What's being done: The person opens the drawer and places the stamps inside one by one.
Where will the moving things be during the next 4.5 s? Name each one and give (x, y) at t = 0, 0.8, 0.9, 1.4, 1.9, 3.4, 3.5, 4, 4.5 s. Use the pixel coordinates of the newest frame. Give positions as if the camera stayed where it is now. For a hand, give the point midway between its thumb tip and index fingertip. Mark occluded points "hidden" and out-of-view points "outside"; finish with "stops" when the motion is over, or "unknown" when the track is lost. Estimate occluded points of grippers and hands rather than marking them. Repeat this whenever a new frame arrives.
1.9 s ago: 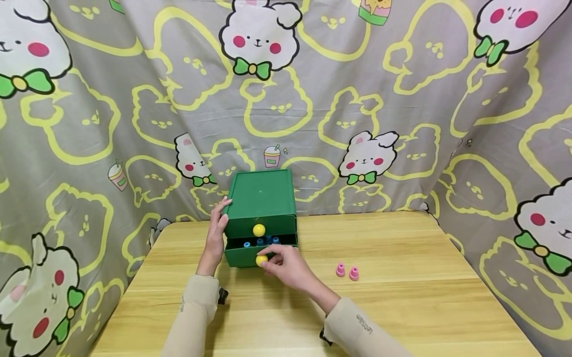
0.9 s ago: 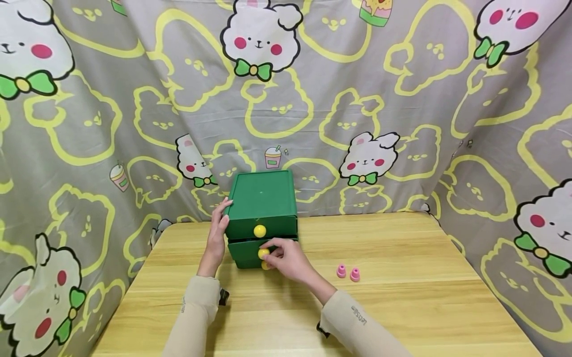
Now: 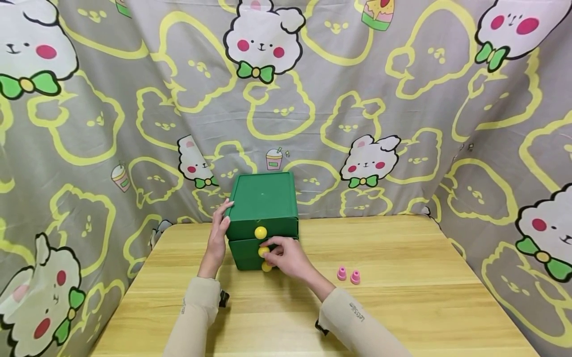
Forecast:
right hand: (260, 253) (261, 254) (261, 254) (261, 253) (261, 255) (265, 270) stops

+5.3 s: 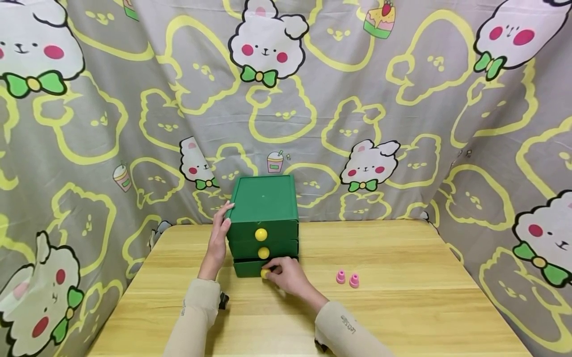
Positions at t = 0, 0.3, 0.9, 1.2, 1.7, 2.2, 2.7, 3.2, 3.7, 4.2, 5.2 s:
green drawer with yellow knob: (265, 269) (265, 271) (265, 279) (264, 285) (264, 293) (263, 300) stops
right hand: (264, 275) (264, 277) (264, 286) (264, 292) (262, 301) (261, 310) (260, 312) (260, 312) (261, 312) (261, 312) (267, 309)

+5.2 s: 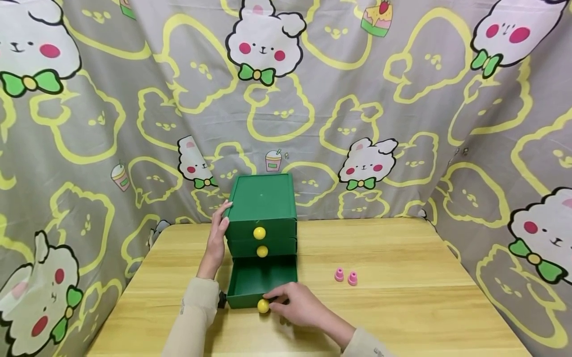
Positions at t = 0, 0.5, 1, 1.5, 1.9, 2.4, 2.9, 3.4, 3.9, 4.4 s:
small pink stamp: (352, 279) (352, 279) (352, 279) (352, 279) (352, 276) (353, 277) (354, 271) (349, 268) (337, 266) (327, 264)
right hand: (265, 307) (300, 275) (349, 258) (357, 273) (353, 281) (353, 282) (354, 275) (348, 271) (335, 269) (325, 268)

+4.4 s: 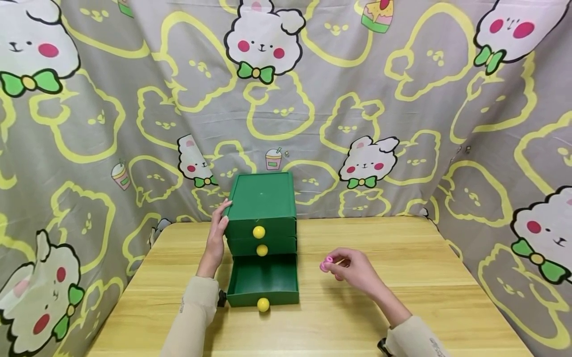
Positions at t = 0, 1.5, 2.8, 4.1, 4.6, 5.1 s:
small pink stamp: (326, 264) (281, 268) (272, 271) (263, 273) stops
right hand: (325, 267) (280, 272) (269, 276) (260, 277) stops

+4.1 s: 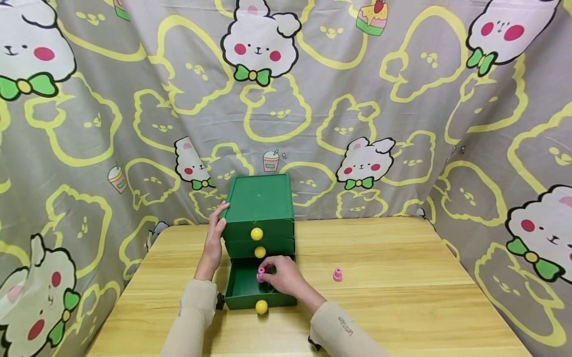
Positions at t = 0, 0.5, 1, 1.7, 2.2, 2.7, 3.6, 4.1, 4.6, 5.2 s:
right hand: (258, 278) (257, 280) (258, 282) (256, 282) (254, 282) (254, 283) (284, 263) (331, 251) (337, 259) (335, 274)

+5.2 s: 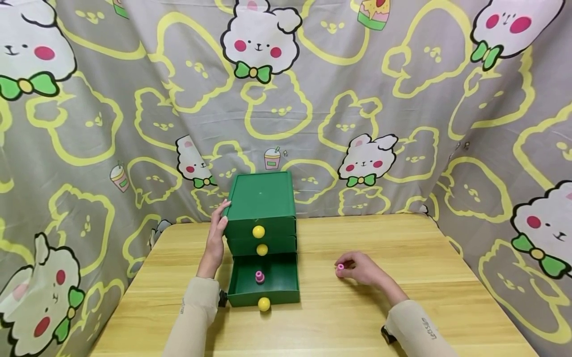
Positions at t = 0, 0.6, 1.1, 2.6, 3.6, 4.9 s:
small pink stamp: (340, 270) (341, 266) (337, 264) (322, 259) (302, 259) (282, 266)
right hand: (337, 272) (339, 268) (335, 265) (320, 263) (298, 263) (279, 270)

